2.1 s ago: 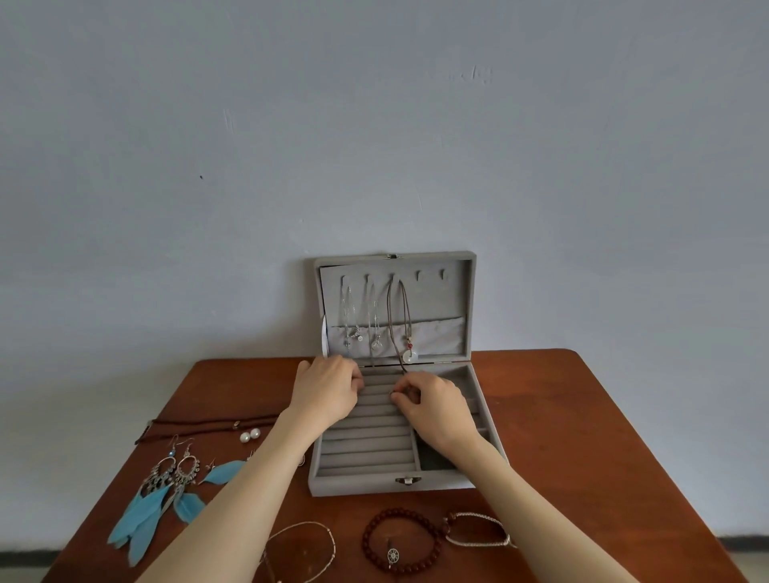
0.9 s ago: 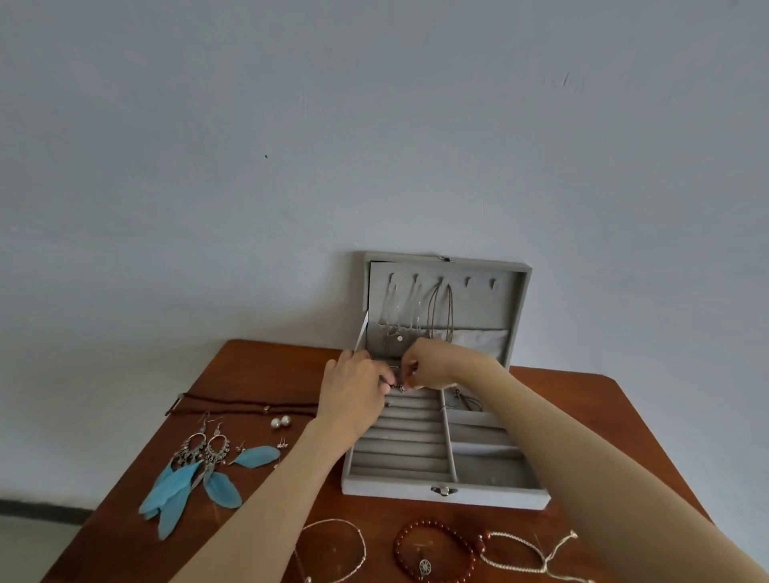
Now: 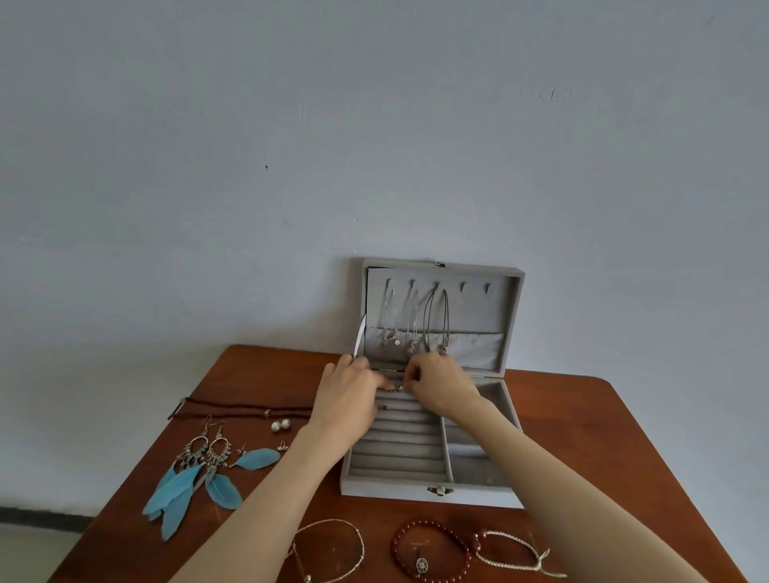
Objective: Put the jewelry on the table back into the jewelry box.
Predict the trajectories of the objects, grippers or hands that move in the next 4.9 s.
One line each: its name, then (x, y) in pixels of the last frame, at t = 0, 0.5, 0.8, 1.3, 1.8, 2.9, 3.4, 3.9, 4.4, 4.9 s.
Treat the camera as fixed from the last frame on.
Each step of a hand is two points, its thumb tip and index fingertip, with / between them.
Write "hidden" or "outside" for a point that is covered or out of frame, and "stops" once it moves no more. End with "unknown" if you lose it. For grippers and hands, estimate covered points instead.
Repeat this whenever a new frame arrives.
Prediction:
white pearl stud earring: (275, 426) (275, 426) (275, 426) (275, 424) (362, 395) (420, 387) stops
white pearl stud earring: (285, 424) (285, 424) (285, 424) (286, 423) (421, 377) (426, 387) stops
cream flower stud earring: hidden (313, 429) (313, 429) (313, 429) (313, 429) (313, 429) (313, 429) (313, 429) (312, 427) (352, 400)
cream flower stud earring: hidden (322, 432) (322, 432) (322, 432) (322, 432) (322, 432) (322, 432) (322, 432) (318, 429) (390, 391)
left hand: (373, 386)/(396, 368) (300, 395)/(311, 374) (277, 417)/(276, 399) (280, 410)/(279, 402) (367, 387)/(369, 381) (420, 374)/(419, 366) (399, 373)/(409, 357) (285, 406)/(300, 395) (317, 418)/(318, 406) (355, 403)/(354, 403)
right hand: (411, 377)/(405, 380) (338, 389)/(335, 386) (292, 408)/(290, 396) (285, 409)/(287, 402) (419, 376)/(414, 372) (432, 380)/(417, 376) (434, 376)/(427, 366) (335, 404)/(328, 400) (320, 419)/(321, 408) (392, 395)/(390, 388)

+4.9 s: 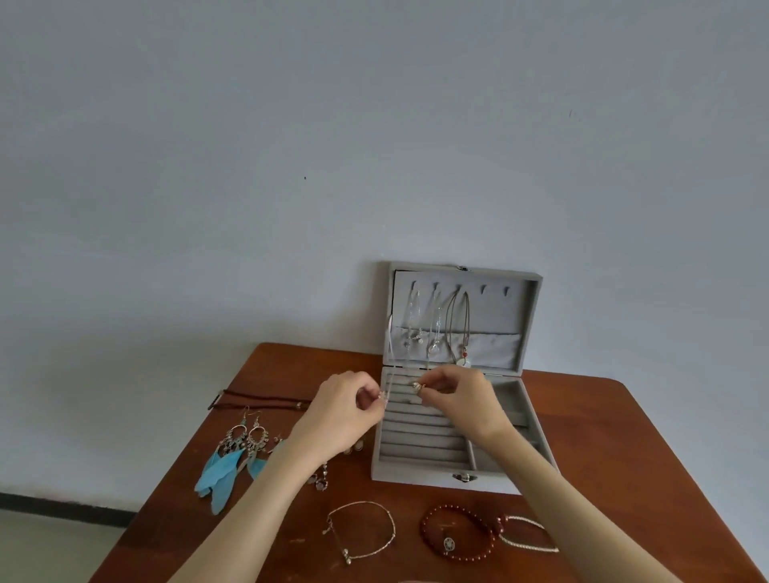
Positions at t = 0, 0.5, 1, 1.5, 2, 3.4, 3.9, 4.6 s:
cream flower stud earring: (382, 393) (421, 392) (419, 391) (419, 393) hidden (421, 397) hidden hidden
cream flower stud earring: (417, 386) (439, 394) (426, 393) (424, 393) hidden (429, 396) hidden hidden
cream teardrop earring: (348, 447) (348, 447) (348, 447) (348, 447) (348, 447) (419, 437) (434, 421) (441, 404)
cream teardrop earring: (360, 443) (360, 443) (360, 443) (360, 443) (360, 443) (443, 441) (452, 429) (451, 407)
left hand: (384, 396)/(383, 396) (425, 380)/(417, 370) (419, 380)/(419, 368) (418, 379)/(420, 371) (349, 397)/(363, 388) (423, 433)/(419, 430) (430, 398)/(434, 400) (436, 380)/(435, 379)
right hand: (418, 389)/(417, 383) (443, 393)/(436, 389) (433, 385)/(419, 380) (434, 383)/(425, 382) (389, 395)/(382, 393) (442, 422)/(439, 426) (454, 408)/(451, 413) (447, 388)/(445, 398)

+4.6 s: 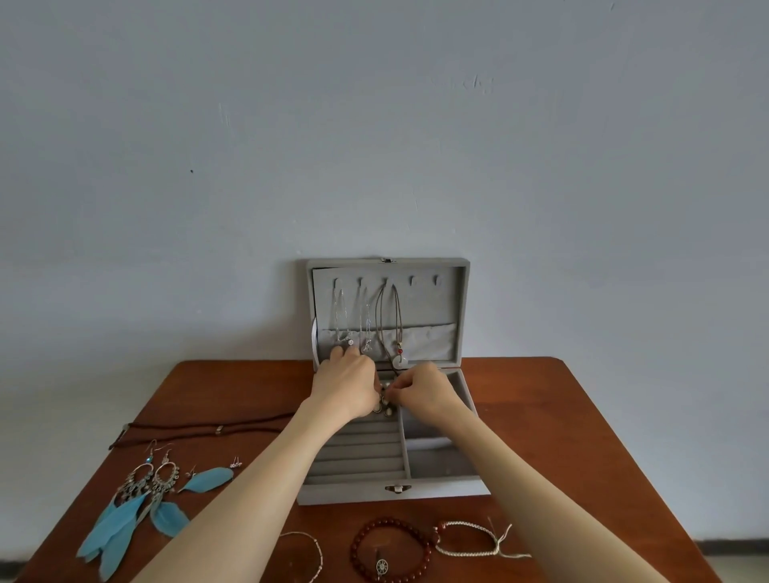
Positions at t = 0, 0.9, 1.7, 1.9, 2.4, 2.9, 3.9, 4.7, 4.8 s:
left hand: (371, 382)/(372, 380) (358, 386)/(361, 390) (357, 384)/(363, 390) (363, 383)/(367, 385) (376, 378)/(381, 371) (383, 387)/(379, 373) (375, 391)/(394, 381) (215, 455)/(246, 440) (209, 468)/(233, 448)
right hand: (383, 388)/(383, 399) (388, 384)/(385, 382) (397, 389)/(388, 387) (399, 390)/(388, 389) (397, 395)/(383, 389) (398, 395)/(384, 390) (404, 401)/(386, 396) (283, 453)/(277, 449) (261, 467)/(260, 460)

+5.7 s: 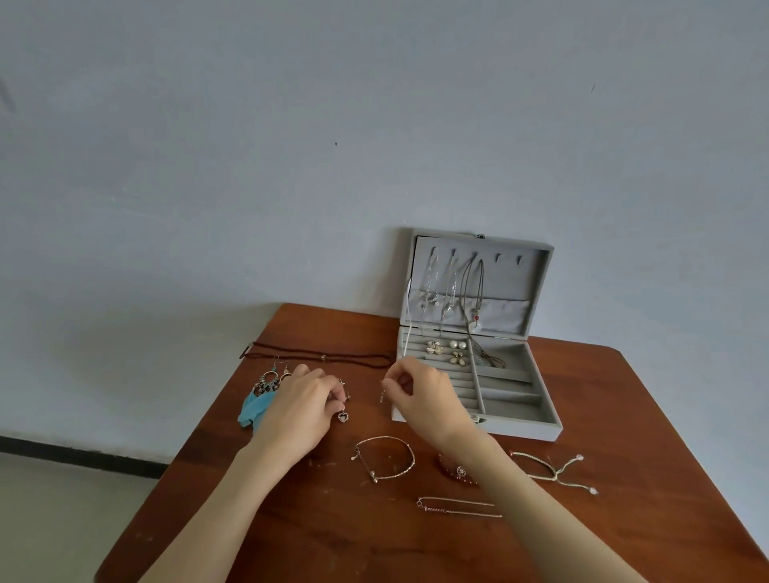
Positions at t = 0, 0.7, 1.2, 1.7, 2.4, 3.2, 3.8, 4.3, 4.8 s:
silver dangling ring earring: (342, 415) (440, 381) (435, 374) (439, 366) stops
silver dangling ring earring: (383, 398) (476, 396) (458, 390) (454, 381) (444, 369) stops
left hand: (348, 394)/(348, 392) (437, 371)/(440, 371) (436, 361)/(437, 362) (436, 351)/(442, 348) (431, 358)/(430, 352) (440, 362)/(435, 349) (423, 359)/(430, 354) (429, 356)/(436, 347) (399, 356)/(409, 343)
right hand: (385, 379)/(383, 384) (476, 382)/(471, 382) (456, 374)/(446, 377) (457, 367)/(444, 367) (446, 355)/(435, 354) (445, 353)/(438, 352) (447, 358)/(435, 348) (457, 360)/(437, 347) (443, 359)/(431, 349)

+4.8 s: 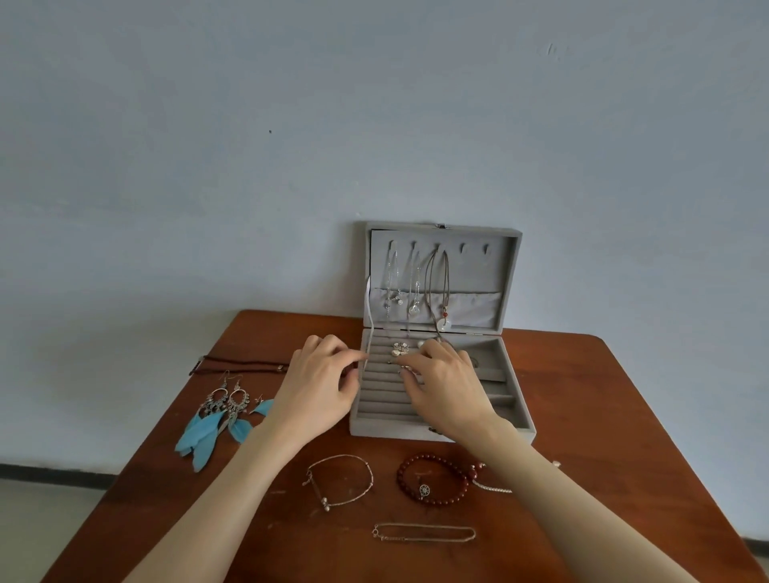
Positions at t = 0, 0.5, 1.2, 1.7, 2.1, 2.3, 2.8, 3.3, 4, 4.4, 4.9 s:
tiny crystal stud earring: (292, 414) (292, 414) (296, 416) (365, 389) (420, 368) (429, 363) (428, 369) (431, 369) (426, 373) stops
tiny crystal stud earring: (300, 414) (300, 414) (315, 401) (418, 373) (435, 369) (433, 364) (433, 371) (436, 369) (431, 373) stops
left hand: (355, 364)/(368, 349) (268, 388)/(282, 371) (301, 410)/(303, 404) (337, 393)/(342, 398) (416, 366)/(425, 364) (424, 355)/(434, 355) (427, 370)/(432, 358) (423, 367)/(433, 349) (425, 371)/(426, 366) stops
right hand: (404, 364)/(392, 353) (316, 387)/(311, 383) (315, 392)/(314, 392) (427, 373)/(415, 371) (439, 364)/(431, 365) (436, 360)/(428, 362) (433, 366)/(428, 366) (438, 364)/(433, 363) (435, 369)/(426, 367) (437, 364)/(422, 364) (445, 364)/(426, 365)

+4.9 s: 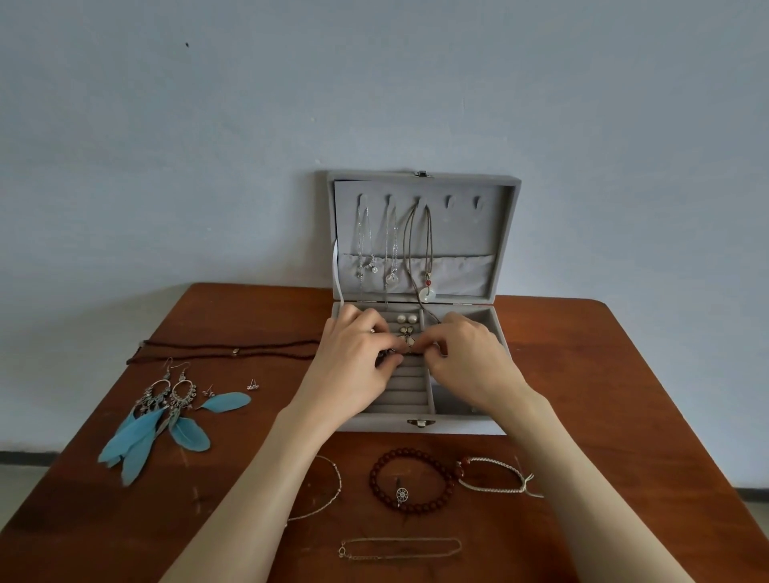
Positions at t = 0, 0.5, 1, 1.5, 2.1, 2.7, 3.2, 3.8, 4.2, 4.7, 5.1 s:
tiny silver stud earring: (250, 387) (250, 387) (250, 387) (247, 386) (306, 371) (368, 355) (381, 361) stops
tiny silver stud earring: (256, 386) (256, 386) (256, 386) (252, 385) (334, 346) (394, 351) (389, 361) stops
left hand: (403, 353)/(409, 340) (383, 326)/(389, 314) (224, 353)/(238, 342) (239, 366)/(248, 361) (264, 373)/(262, 377) (371, 350)/(371, 353) (376, 348)/(381, 356) (371, 353)/(384, 348) (352, 364)/(360, 335) (178, 372)/(188, 358) (196, 379)/(203, 368)
right hand: (429, 341)/(406, 342) (408, 335)/(396, 331) (267, 362)/(262, 358) (249, 368)/(247, 365) (335, 341)/(332, 347) (390, 343)/(389, 348) (389, 347)/(385, 351) (393, 347)/(381, 350) (384, 341)/(369, 341) (231, 380)/(225, 380) (208, 386)/(209, 381)

